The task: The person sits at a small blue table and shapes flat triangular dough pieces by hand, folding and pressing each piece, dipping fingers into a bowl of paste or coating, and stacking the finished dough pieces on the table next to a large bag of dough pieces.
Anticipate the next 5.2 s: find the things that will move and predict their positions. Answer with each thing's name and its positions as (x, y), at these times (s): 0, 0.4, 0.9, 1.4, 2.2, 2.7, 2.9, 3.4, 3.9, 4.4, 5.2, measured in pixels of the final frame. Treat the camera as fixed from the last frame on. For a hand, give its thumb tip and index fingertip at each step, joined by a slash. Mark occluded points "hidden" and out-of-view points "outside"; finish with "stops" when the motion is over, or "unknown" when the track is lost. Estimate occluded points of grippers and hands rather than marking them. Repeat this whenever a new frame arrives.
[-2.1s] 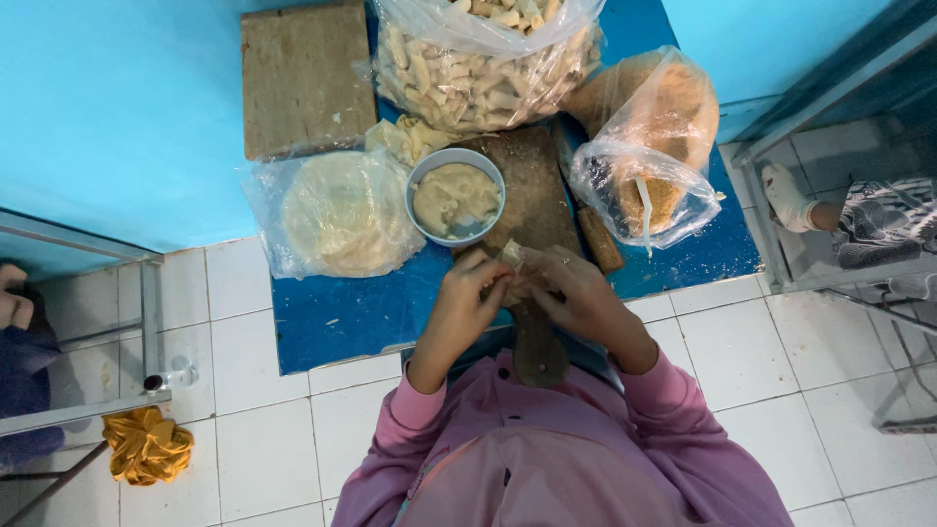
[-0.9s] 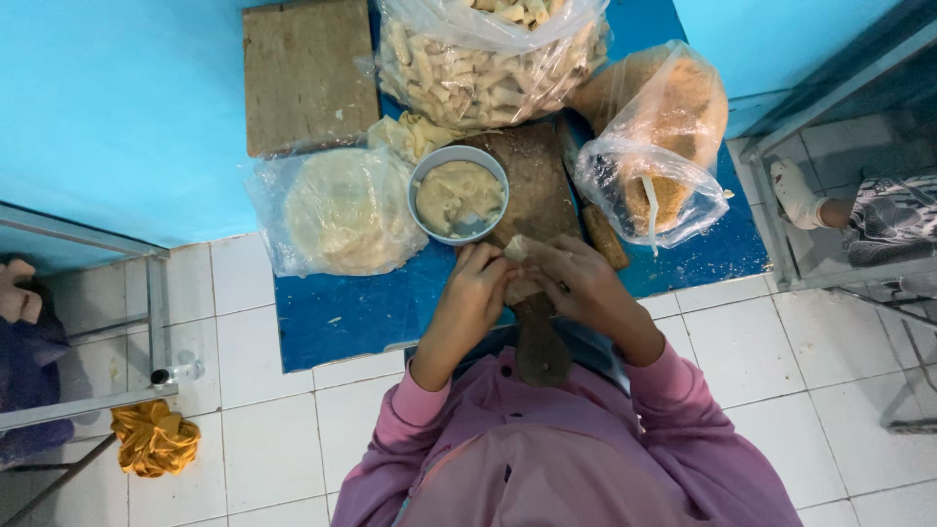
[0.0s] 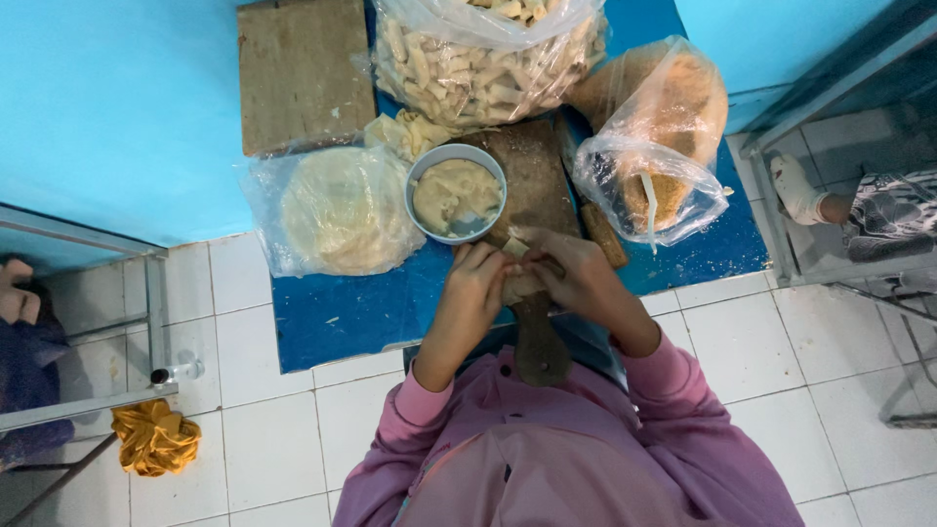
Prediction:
thin triangular dough wrapper: (515, 249) (514, 248) (517, 252) (520, 255) (519, 257) (518, 258) (518, 257) (508, 253) (515, 260) (540, 236) (554, 239)
left hand: (506, 271)/(513, 263) (508, 274)/(517, 253) (504, 281)/(511, 261) (507, 274)/(512, 262) (509, 271)/(510, 257) (502, 271)/(504, 259) (501, 269)/(503, 256) (504, 267)/(498, 256) (507, 278)/(496, 248) (506, 281)/(510, 244) (539, 263)/(533, 230)
right hand: (532, 268)/(521, 230) (532, 263)/(517, 213) (537, 278)/(525, 240) (538, 290)/(539, 266) (530, 274)/(551, 230) (532, 276)/(553, 230) (534, 279)/(553, 229) (514, 271)/(508, 237) (537, 253)/(551, 207) (559, 233)/(594, 185) (569, 233)/(583, 189)

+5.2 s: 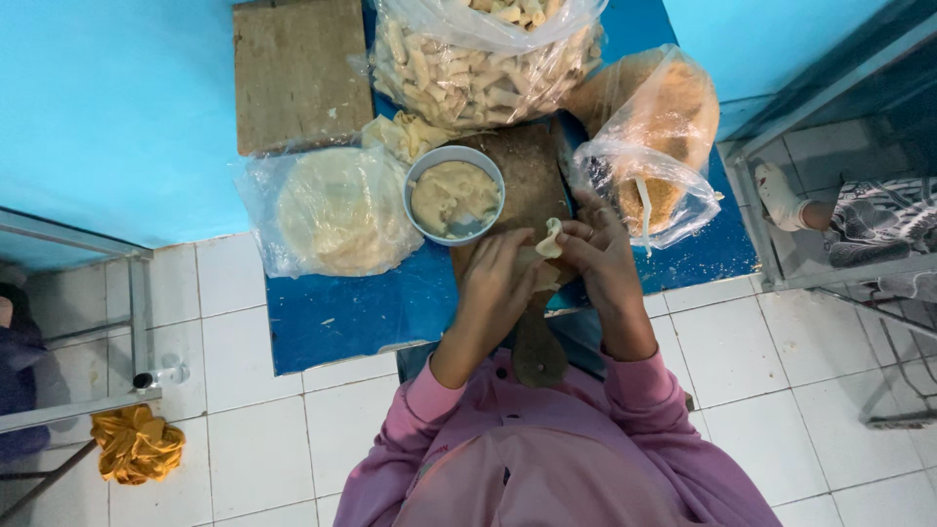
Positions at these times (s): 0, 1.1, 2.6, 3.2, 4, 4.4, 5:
thin triangular dough wrapper: (549, 242) (546, 249) (520, 264) (521, 266) (526, 272) (524, 269) (524, 262)
thin triangular dough wrapper: hidden (504, 271) (441, 282) stops
left hand: (534, 265)/(529, 232) (515, 265)/(508, 259) (505, 286)/(507, 276) (505, 287)/(502, 259) (503, 292)/(504, 268) (512, 293)/(516, 276) (511, 295)/(519, 276)
right hand: (563, 236)/(577, 193) (543, 254)/(558, 203) (522, 307)/(533, 254) (526, 288)/(537, 235) (558, 280)/(574, 252) (551, 286)/(565, 276) (539, 286)/(560, 241)

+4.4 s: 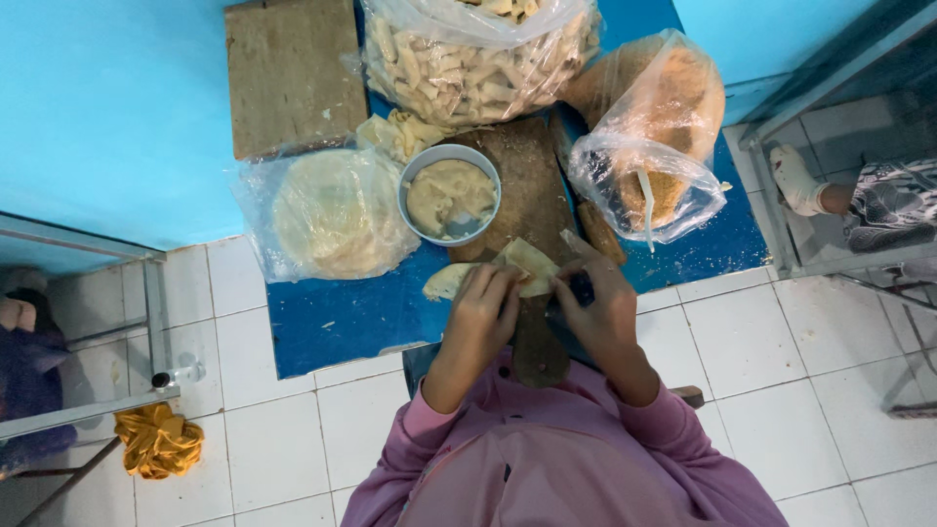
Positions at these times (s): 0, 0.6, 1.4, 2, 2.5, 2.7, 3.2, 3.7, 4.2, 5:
left hand: (515, 290)/(518, 273) (514, 292)/(521, 273) (515, 296)/(516, 278) (509, 291)/(519, 274) (514, 280)/(520, 267) (513, 283)/(520, 270) (506, 278)/(519, 262) (506, 275)/(519, 250) (506, 270)/(511, 235) (544, 293)/(518, 240)
right hand: (555, 281)/(570, 271) (542, 282)/(562, 236) (539, 292)/(529, 261) (538, 283)/(534, 243) (541, 275)/(531, 227) (538, 282)/(532, 251) (541, 268)/(528, 221) (541, 268)/(530, 222) (533, 265)/(530, 223) (538, 289)/(536, 223)

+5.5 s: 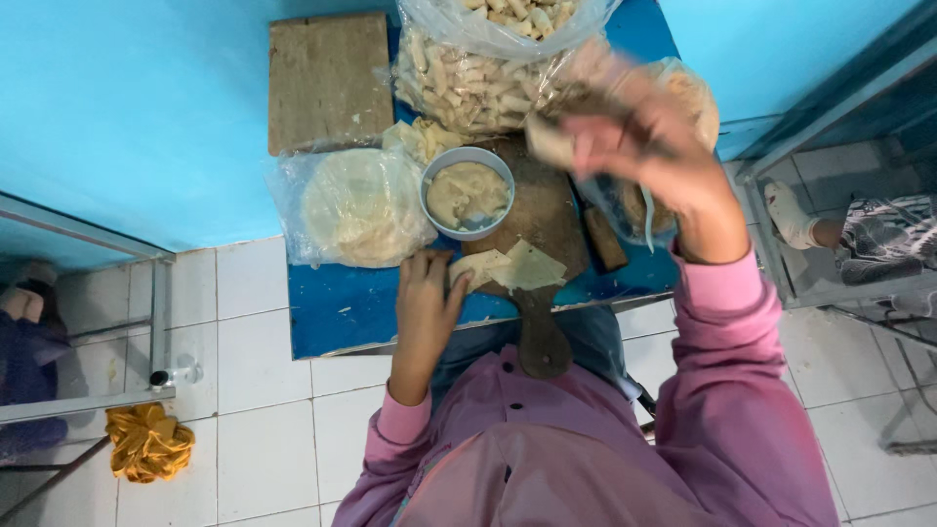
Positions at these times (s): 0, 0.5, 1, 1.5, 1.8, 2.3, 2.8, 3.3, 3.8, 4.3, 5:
thin triangular dough wrapper: (474, 269) (490, 288) (517, 272) (518, 280) (519, 281) (512, 271) (516, 271) (521, 272) stops
white plastic spoon: (649, 217) (649, 217) (649, 217) (649, 217) (649, 217) (649, 217) (649, 217) (641, 210) (664, 205) (671, 216) (535, 284)
left hand: (468, 276)/(450, 253) (486, 293)/(477, 283) (512, 270)/(502, 245) (501, 284)/(496, 260) (500, 285)/(496, 263) (497, 283)/(495, 262) (494, 283)/(492, 262) (496, 283)/(489, 257) (495, 282)/(488, 255) (499, 293)/(487, 259) (502, 287)/(489, 269)
right hand: (587, 161)/(584, 70) (512, 295)/(506, 244) (529, 256)/(532, 216) (490, 244)/(482, 218) (485, 242)/(490, 217) (522, 284)/(522, 239) (521, 294)/(525, 257) (630, 246)/(648, 208) (668, 218)/(690, 200) (707, 229)/(739, 221) (568, 300)/(567, 295)

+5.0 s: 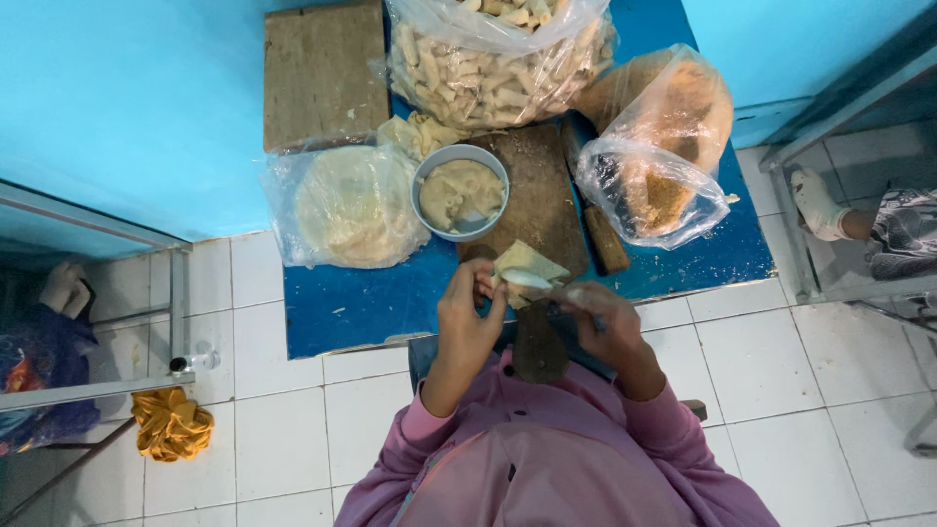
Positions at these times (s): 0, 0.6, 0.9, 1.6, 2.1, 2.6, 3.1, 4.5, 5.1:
white plastic spoon: (536, 283) (673, 217) stops
left hand: (503, 285)/(490, 266) (509, 287)/(517, 276) (515, 293)/(519, 281) (519, 295)/(522, 281) (517, 296)/(518, 274) (519, 299)/(516, 273) (517, 294)/(517, 273) (521, 291)/(522, 279) (520, 295)/(522, 282)
right hand: (572, 297)/(570, 293) (675, 235)/(695, 218) (561, 286)/(574, 247) (555, 284)/(559, 260) (538, 293)/(541, 263) (534, 323)/(544, 297) (535, 302)/(540, 283) (566, 275)/(580, 249) (538, 291)/(544, 262)

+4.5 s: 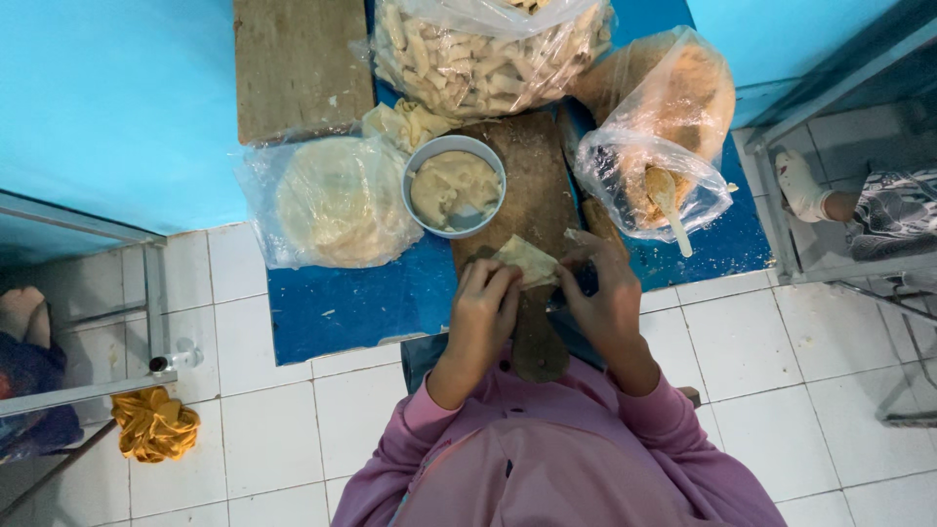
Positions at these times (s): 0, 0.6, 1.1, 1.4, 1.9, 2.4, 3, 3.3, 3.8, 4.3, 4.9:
thin triangular dough wrapper: (527, 262) (519, 257) (517, 256) (517, 257) (515, 259) (519, 263) (516, 266) (518, 270) (518, 268) (533, 246) (576, 185)
left hand: (515, 284)/(517, 272) (515, 289)/(517, 276) (514, 291)/(517, 274) (519, 297)/(516, 276) (509, 286)/(515, 276) (508, 289)/(514, 276) (511, 282)/(512, 273) (504, 280)/(514, 260) (507, 271)/(512, 247) (518, 280)/(506, 239) (494, 281)/(478, 249)
right hand: (560, 267)/(575, 240) (532, 283)/(538, 255) (541, 291)/(536, 254) (538, 280)/(529, 250) (535, 281)/(527, 242) (532, 295)/(531, 266) (527, 282)/(522, 245) (537, 276)/(522, 236) (535, 273)/(521, 236) (546, 256)/(561, 200) (600, 189)/(594, 160)

